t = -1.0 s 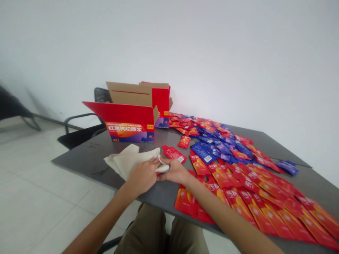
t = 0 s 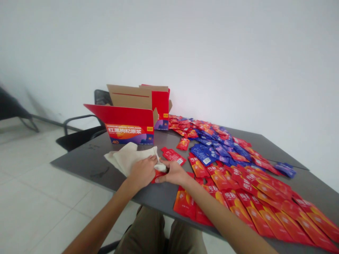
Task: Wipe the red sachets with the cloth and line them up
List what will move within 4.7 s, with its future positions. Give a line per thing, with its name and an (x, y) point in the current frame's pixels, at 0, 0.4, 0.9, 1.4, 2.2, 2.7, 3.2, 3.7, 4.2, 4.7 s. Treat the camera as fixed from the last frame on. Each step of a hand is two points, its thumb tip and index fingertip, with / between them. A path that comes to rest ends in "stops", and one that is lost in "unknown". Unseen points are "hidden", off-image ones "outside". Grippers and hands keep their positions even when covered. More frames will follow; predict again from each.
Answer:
cream wiping cloth: (132, 159) (131, 158) (133, 162) (133, 166) (133, 164) (134, 164) (132, 160) (131, 157) (133, 162) (133, 166)
left hand: (151, 168)/(159, 161) (151, 166)/(158, 161) (153, 171)/(161, 164) (154, 175)/(164, 166) (153, 173)/(162, 164) (153, 173)/(162, 164) (153, 169)/(161, 164) (151, 167)/(158, 161) (153, 171)/(160, 162) (154, 174)/(163, 164)

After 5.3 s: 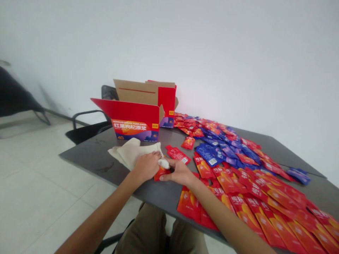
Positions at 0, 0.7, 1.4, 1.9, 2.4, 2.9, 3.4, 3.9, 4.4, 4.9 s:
cream wiping cloth: (135, 155) (138, 158) (137, 163) (137, 157) (134, 153) (136, 160) (137, 163) (135, 156) (135, 153) (136, 161)
left hand: (155, 165)/(162, 158) (157, 169)/(166, 162) (158, 172)/(166, 162) (156, 167)/(164, 160) (154, 163)/(161, 157) (157, 168)/(164, 160) (157, 171)/(167, 162) (154, 166)/(162, 159) (154, 165)/(161, 158) (156, 169)/(163, 160)

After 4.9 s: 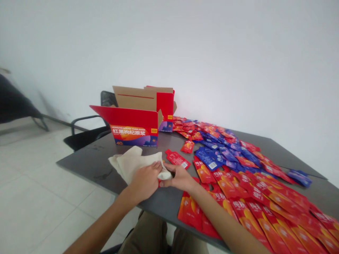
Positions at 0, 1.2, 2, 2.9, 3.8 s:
cream wiping cloth: (136, 165) (137, 169) (122, 154) (121, 158) (140, 164)
red sachet: (161, 183) hidden (160, 171) hidden (160, 184)
left hand: (156, 173)/(163, 164) (158, 177)/(167, 167) (134, 158)/(141, 153) (131, 172)/(141, 160) (150, 178)/(164, 167)

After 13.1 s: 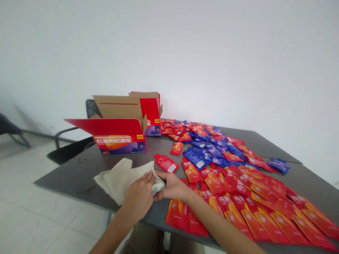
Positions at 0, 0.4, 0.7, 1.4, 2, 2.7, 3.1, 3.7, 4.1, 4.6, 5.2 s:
cream wiping cloth: (124, 180) (124, 179) (122, 172) (123, 182) (121, 173) (122, 173) (122, 176) (124, 178) (124, 176) (125, 185) (122, 176)

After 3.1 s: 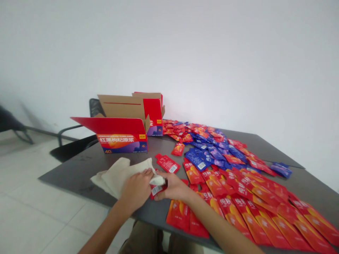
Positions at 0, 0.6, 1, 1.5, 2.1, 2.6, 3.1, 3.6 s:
cream wiping cloth: (123, 177) (125, 179) (125, 177) (126, 186) (123, 177) (124, 175) (125, 183) (126, 187)

